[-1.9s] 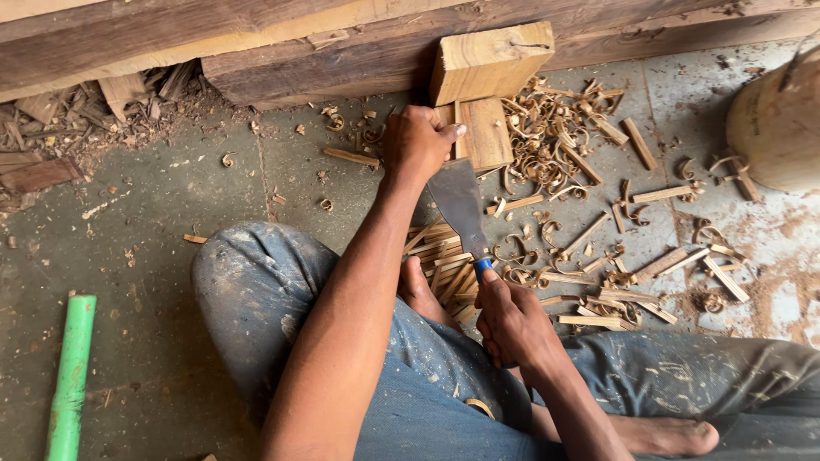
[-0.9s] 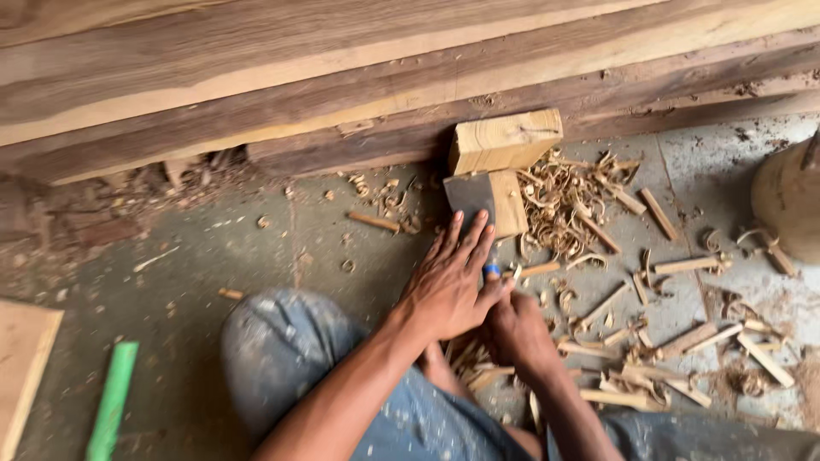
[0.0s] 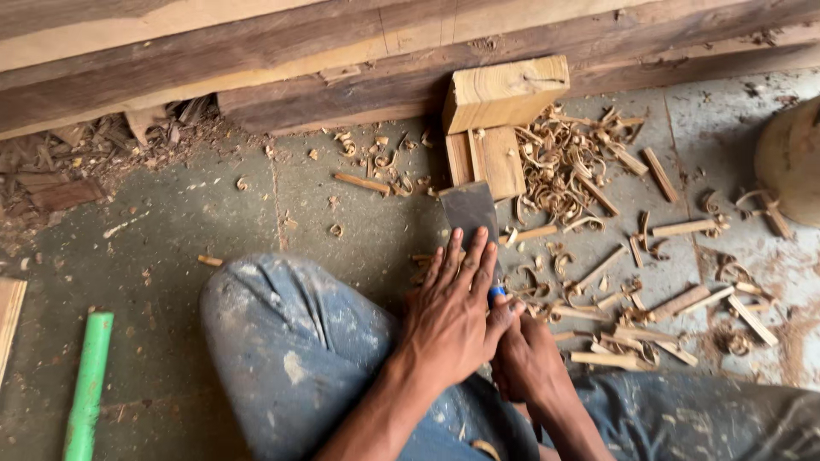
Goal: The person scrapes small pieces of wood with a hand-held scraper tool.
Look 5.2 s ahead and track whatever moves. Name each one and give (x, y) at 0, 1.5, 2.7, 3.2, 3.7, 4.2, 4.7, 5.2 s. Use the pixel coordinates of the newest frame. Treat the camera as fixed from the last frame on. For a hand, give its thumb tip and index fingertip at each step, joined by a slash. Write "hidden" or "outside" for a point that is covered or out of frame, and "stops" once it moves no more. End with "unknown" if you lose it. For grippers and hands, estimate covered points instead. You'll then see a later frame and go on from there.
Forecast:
wide metal scraper with wooden handle and blue collar: (495, 287) (493, 267) (622, 334) (619, 338) (629, 329) (700, 369) (775, 460) outside
small thin wood strip: (475, 155) (475, 155) (493, 183) (486, 249) (475, 253) hidden hidden hidden
left hand: (511, 303)/(481, 243) (520, 257)/(490, 203) (490, 190)/(487, 170) (478, 256)/(487, 237) (462, 255)/(460, 245) (447, 249)/(426, 249) (434, 298)/(404, 297) (468, 315)/(433, 300)
right hand: (506, 302)/(497, 349) (500, 274)/(489, 318) (625, 357)/(590, 375) (628, 354)/(591, 371) (642, 341)/(602, 360) (704, 386)/(651, 394) outside outside

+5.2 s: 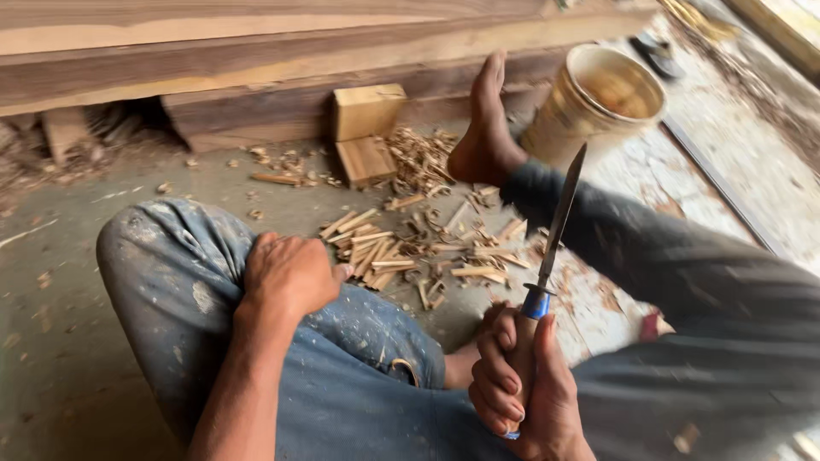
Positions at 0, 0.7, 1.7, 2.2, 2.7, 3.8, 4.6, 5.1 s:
wide metal scraper with wooden handle and blue collar: (538, 295) (544, 355) (434, 287) (425, 297) (431, 305) (504, 324) (464, 327) (469, 348)
small thin wood strip: hidden hidden hidden hidden hidden (400, 283) (399, 270) (380, 250)
left hand: (346, 275)/(314, 277) (340, 308)/(302, 314) (522, 225)/(524, 203) (497, 191)/(484, 192) (489, 219)/(481, 208) (407, 292)/(400, 276) (396, 268)/(398, 248) (383, 260)/(379, 246)
right hand: (555, 322)/(514, 349) (543, 245)/(547, 218) (494, 106)/(546, 45) (483, 105)/(520, 60) (476, 103)/(505, 79) (514, 341)/(490, 367) (451, 370)/(445, 375) (460, 397)/(448, 394)

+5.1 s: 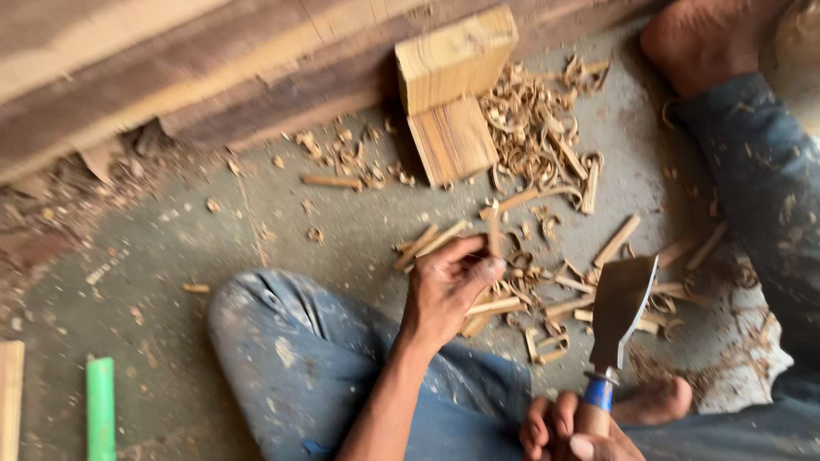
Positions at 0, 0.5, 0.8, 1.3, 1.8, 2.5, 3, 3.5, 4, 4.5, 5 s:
wide metal scraper with wooden handle and blue collar: (601, 379) (589, 363) (576, 360) (543, 296) (497, 276) (492, 273) (490, 272) (495, 256) (482, 211) (505, 276) (495, 246)
small thin wood strip: (493, 233) (444, 133) (446, 131) stops
left hand: (495, 262)/(491, 239) (444, 141)/(439, 142) (442, 136)/(437, 139) (441, 181)/(423, 148) (447, 248)/(436, 193) (464, 272)/(464, 221) (480, 275)/(463, 222) (510, 276)/(459, 200) (504, 227)/(457, 160) (526, 302)/(468, 222) (516, 258)/(464, 190)
right hand: (582, 443)/(566, 427) (568, 431)/(554, 417) (543, 411)/(541, 394) (545, 327)/(536, 315) (506, 297)/(498, 285) (503, 295)/(491, 286) (500, 289)/(489, 314) (509, 275)/(501, 310) (499, 232)/(502, 282) (524, 294)/(510, 320) (513, 260)/(517, 317)

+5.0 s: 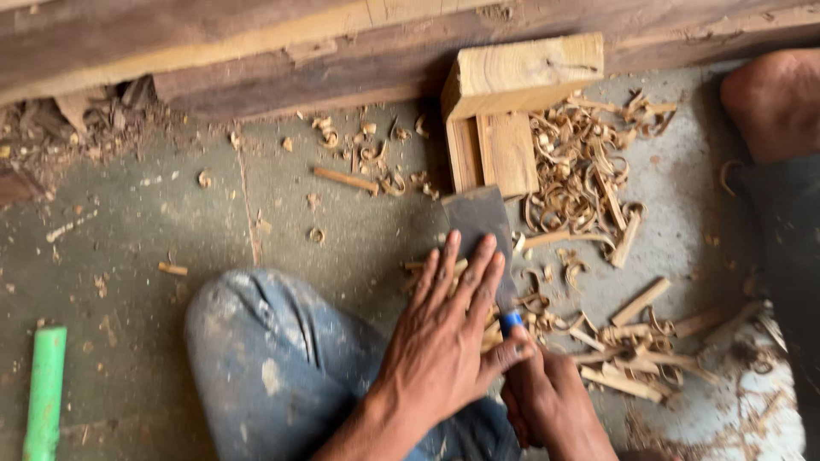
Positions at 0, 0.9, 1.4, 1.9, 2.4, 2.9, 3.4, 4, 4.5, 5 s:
wide metal scraper with wooden handle and blue collar: (509, 312) (501, 283) (496, 248) (497, 263) (605, 373) (623, 399) (613, 409) (494, 325) stops
small thin wood strip: (486, 150) (486, 150) (486, 150) (486, 150) (486, 150) (476, 173) (469, 165) (471, 155) stops
left hand: (532, 343)/(490, 248) (515, 304)/(481, 228) (517, 288)/(482, 208) (519, 270)/(487, 201) (483, 204)/(470, 189) (476, 178)/(465, 171) (471, 170)/(458, 173) (472, 162)/(446, 170) stops
right hand: (522, 327)/(512, 387) (514, 298)/(507, 353) (514, 279)/(503, 330) (513, 276)/(507, 332) (612, 391)/(578, 425) (634, 416)/(582, 437) (623, 425)/(575, 454) (506, 353)/(487, 379) (501, 339)/(489, 377) (502, 336)/(496, 381)

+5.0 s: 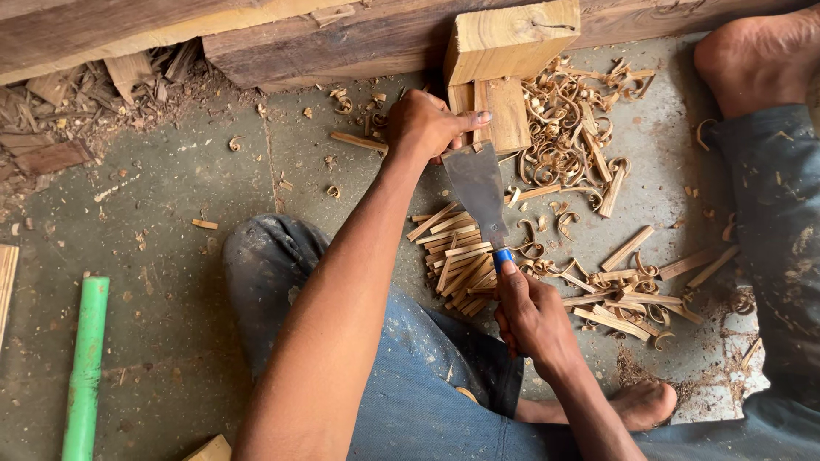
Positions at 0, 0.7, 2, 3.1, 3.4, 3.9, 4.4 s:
wide metal scraper with wooden handle and blue collar: (501, 252) (501, 246) (515, 251) (519, 260) (511, 242) (509, 166) (595, 284)
left hand: (482, 120)/(450, 127) (506, 246)/(492, 191) (516, 276)/(497, 203) (535, 272)/(506, 202) (520, 259)/(496, 193) (524, 193)/(502, 127) (503, 148)/(488, 128)
right hand: (508, 263)/(503, 309) (509, 268)/(505, 319) (523, 266)/(515, 321) (528, 273)/(512, 316) (522, 268)/(509, 317) (515, 208)/(502, 260) (602, 302)/(584, 337)

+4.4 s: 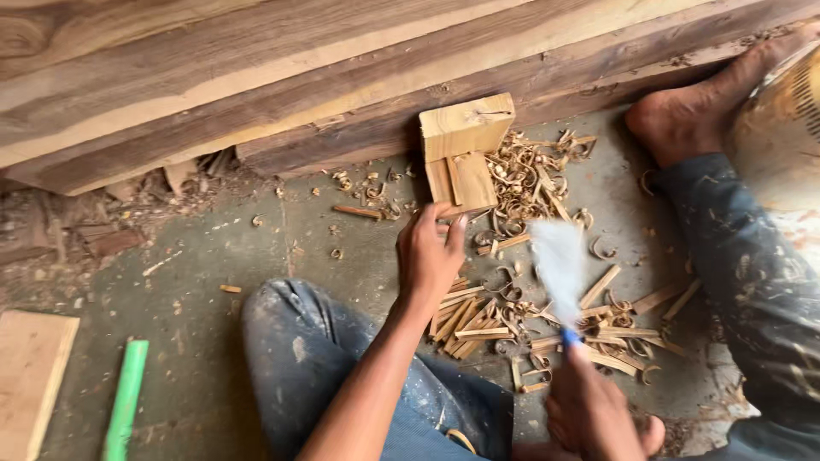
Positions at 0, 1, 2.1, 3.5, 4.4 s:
wide metal scraper with wooden handle and blue collar: (569, 330) (612, 363) (613, 354) outside outside
small thin wood strip: (454, 181) (451, 308) (465, 315) hidden hidden
left hand: (464, 222)/(451, 207) (449, 313)/(458, 302) (471, 327)/(466, 307) (541, 362)/(536, 351) (614, 419)/(617, 407)
right hand: (578, 347)/(569, 382) (624, 379)/(585, 404) (621, 376)/(585, 395) outside outside/(763, 436)

